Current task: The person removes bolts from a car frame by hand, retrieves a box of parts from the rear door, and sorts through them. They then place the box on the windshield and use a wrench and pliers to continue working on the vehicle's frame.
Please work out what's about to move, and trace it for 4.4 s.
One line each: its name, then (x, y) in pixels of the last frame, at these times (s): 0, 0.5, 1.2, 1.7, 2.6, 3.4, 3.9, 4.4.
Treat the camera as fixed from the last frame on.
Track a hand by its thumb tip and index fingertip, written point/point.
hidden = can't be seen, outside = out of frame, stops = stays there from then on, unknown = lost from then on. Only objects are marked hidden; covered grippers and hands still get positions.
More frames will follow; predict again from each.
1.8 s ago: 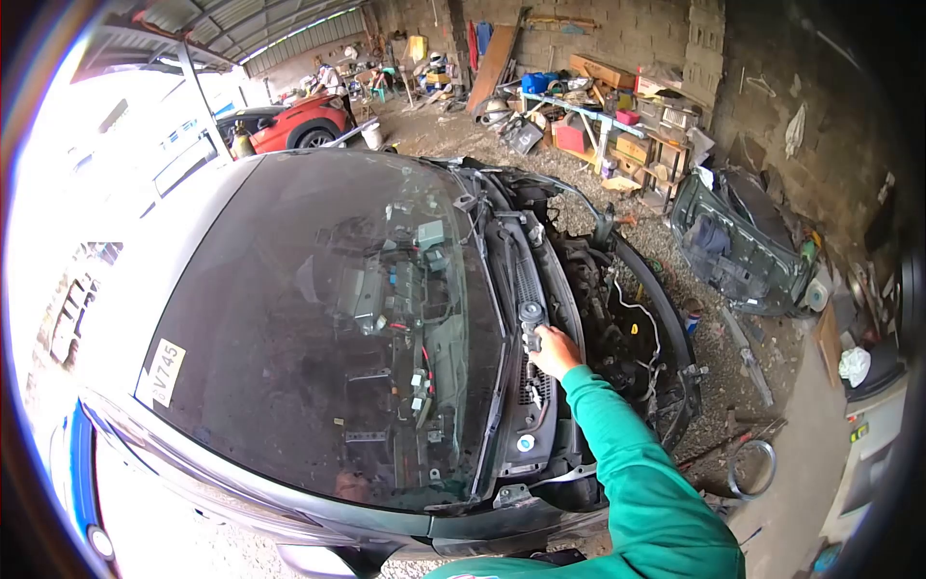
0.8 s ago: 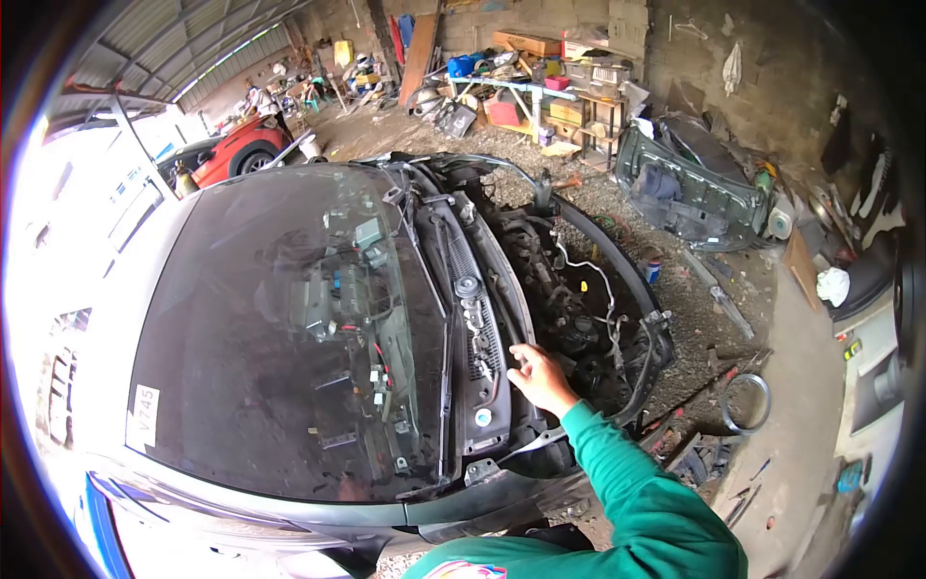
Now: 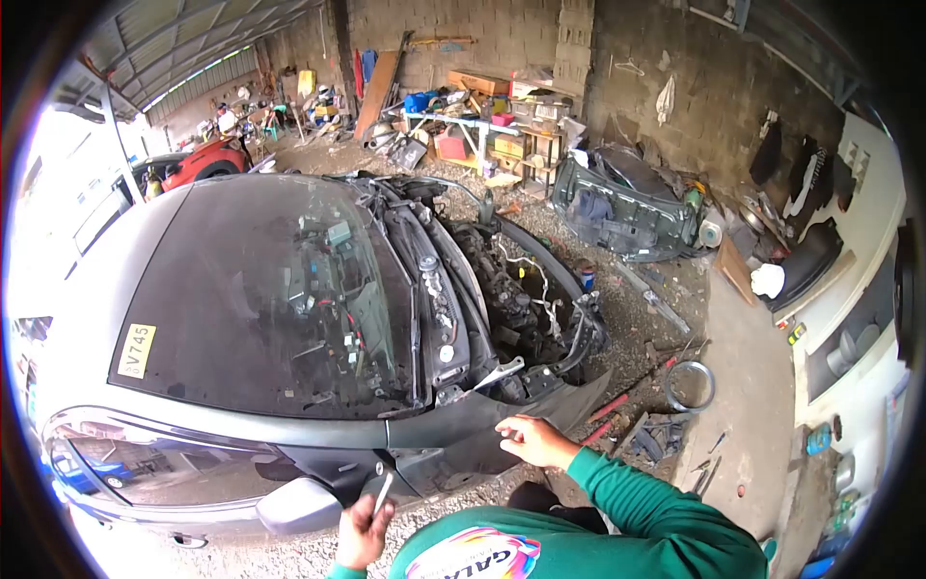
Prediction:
L-shaped metal socket wrench: (383, 489) (376, 301) (337, 311) stops
metal hinge bracket: hidden hidden (411, 187) (408, 200) (398, 194) (365, 202) (371, 204) (373, 210)
left hand: (392, 507)/(391, 507) (368, 319)/(365, 320) (333, 324)/(329, 318) (334, 315)/(330, 307) (335, 311)/(333, 302) (337, 311)/(333, 305) (338, 311)/(334, 304) (335, 325)/(331, 318)
right hand: (502, 445)/(499, 430) (570, 366)/(566, 356) (454, 226)/(453, 225) (428, 213)/(426, 212) (378, 201)/(386, 199) (356, 217)/(363, 205) (360, 223)/(369, 210) (445, 278)/(442, 263)

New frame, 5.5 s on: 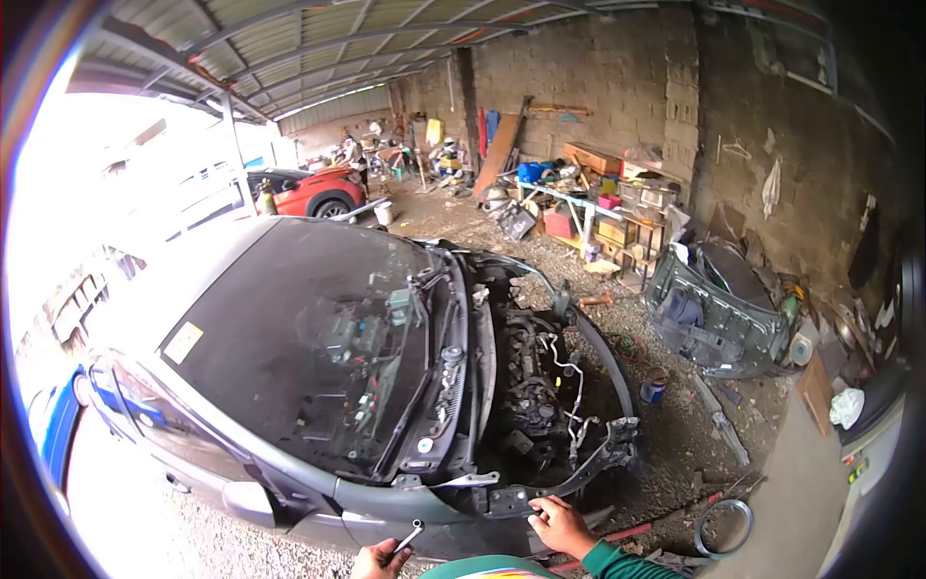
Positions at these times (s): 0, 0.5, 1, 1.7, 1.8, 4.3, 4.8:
gray rear car door: (116, 405) (116, 405) (116, 405) (116, 405) (116, 405) hidden (157, 417)
left hand: (408, 550)/(405, 549) outside outside unknown
right hand: (530, 519)/(531, 504) outside outside (154, 539)/(154, 535) (153, 539)/(154, 535) unknown

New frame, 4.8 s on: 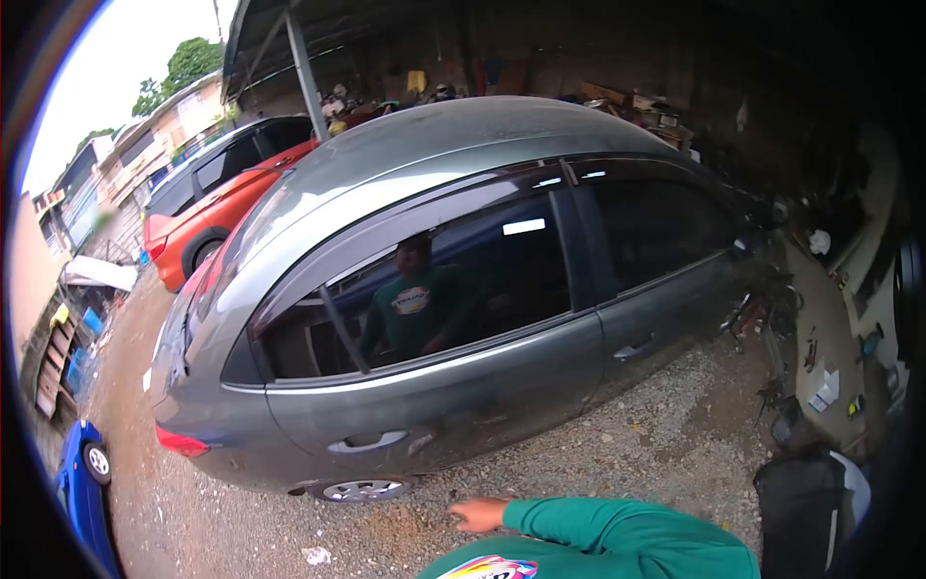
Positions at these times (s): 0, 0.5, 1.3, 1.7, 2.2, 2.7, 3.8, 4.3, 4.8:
L-shaped metal socket wrench: hidden hidden (676, 370) (729, 357) (749, 325) (777, 273) (804, 268) hidden hidden
left hand: (357, 568)/(354, 574) (521, 450)/(506, 455) (678, 371)/(665, 372) (731, 360)/(724, 362) (752, 328)/(745, 330) (778, 275)/(774, 277) (806, 268)/(803, 269) unknown
right hand: (498, 527)/(491, 516) (733, 460)/(735, 460) (762, 492)/(759, 497) (768, 489)/(763, 497) (828, 384)/(826, 393) (826, 365)/(823, 367) (827, 360)/(820, 362) unknown

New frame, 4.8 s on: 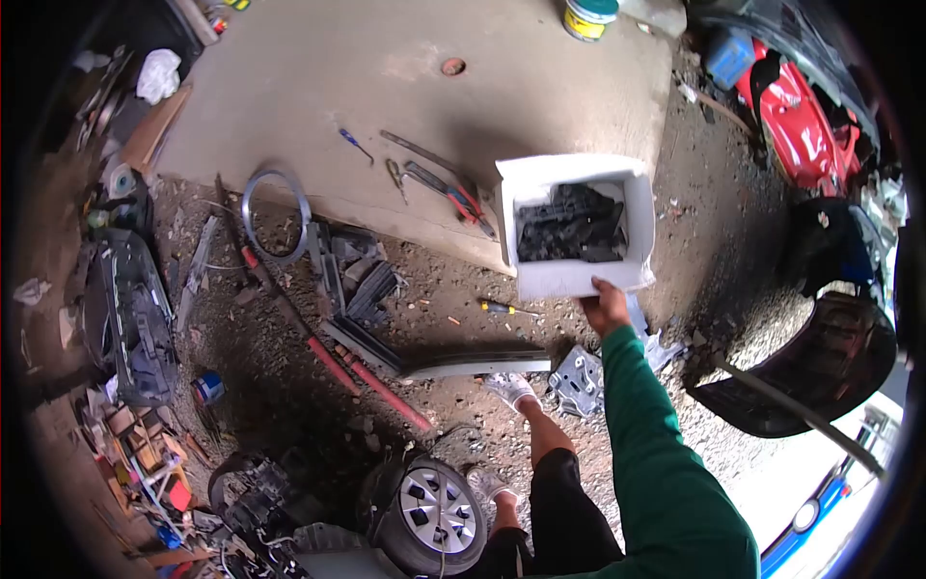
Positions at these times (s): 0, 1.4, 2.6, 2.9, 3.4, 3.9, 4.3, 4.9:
white cardboard box of parts: (574, 226) outside outside stops
long black plastic bracket: (570, 214) outside outside outside stops
left hand: outside/(422, 578) outside stops
right hand: (592, 276)/(584, 269) outside outside outside outside outside outside outside

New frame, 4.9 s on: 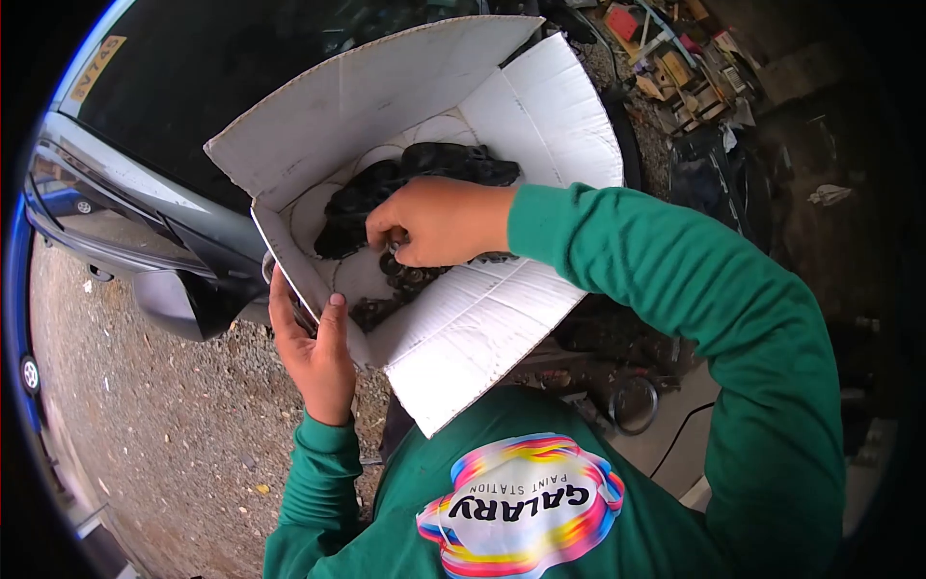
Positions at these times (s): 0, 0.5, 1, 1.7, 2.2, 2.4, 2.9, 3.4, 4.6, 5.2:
white cardboard box of parts: (424, 220) (425, 222) (421, 227) (421, 224) (415, 231) (416, 229) (413, 230) (398, 231) (405, 229) (408, 227)
long black plastic bracket: (412, 177) (413, 190) (403, 183) (405, 192) (388, 190) (391, 195) (388, 199) (357, 212) (366, 195) (375, 196)
right hand: (406, 262)/(386, 254) (385, 288)/(376, 291) (439, 255)/(435, 250) (431, 271)/(421, 263) (446, 244)/(436, 238) (426, 261)/(416, 258) (428, 266)/(426, 259) (446, 234)/(432, 228) (415, 242)/(398, 235) (427, 264)/(401, 245)

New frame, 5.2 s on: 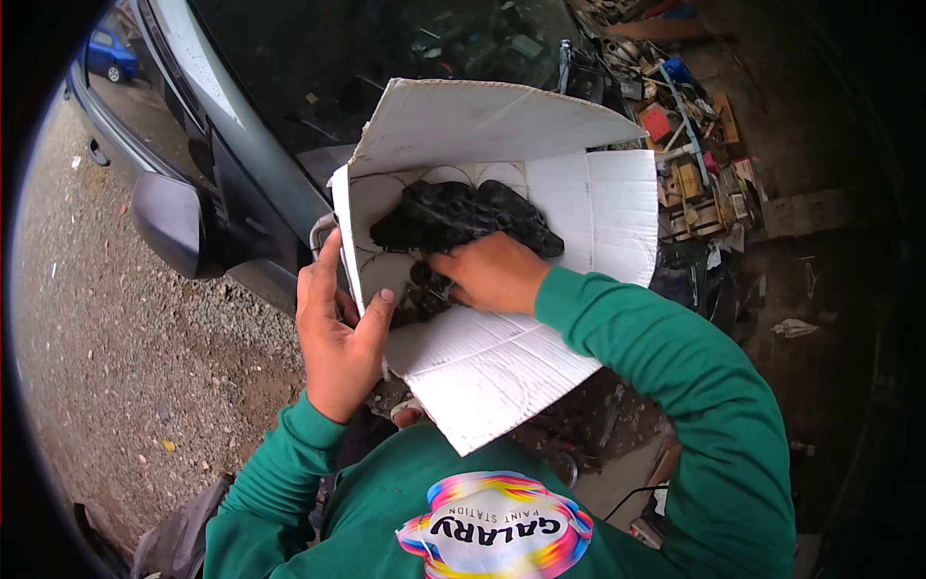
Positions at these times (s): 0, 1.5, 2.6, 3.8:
right hand: (460, 292)/(440, 265) (505, 273)/(498, 270) (521, 291)/(523, 290) (520, 264)/(493, 250)

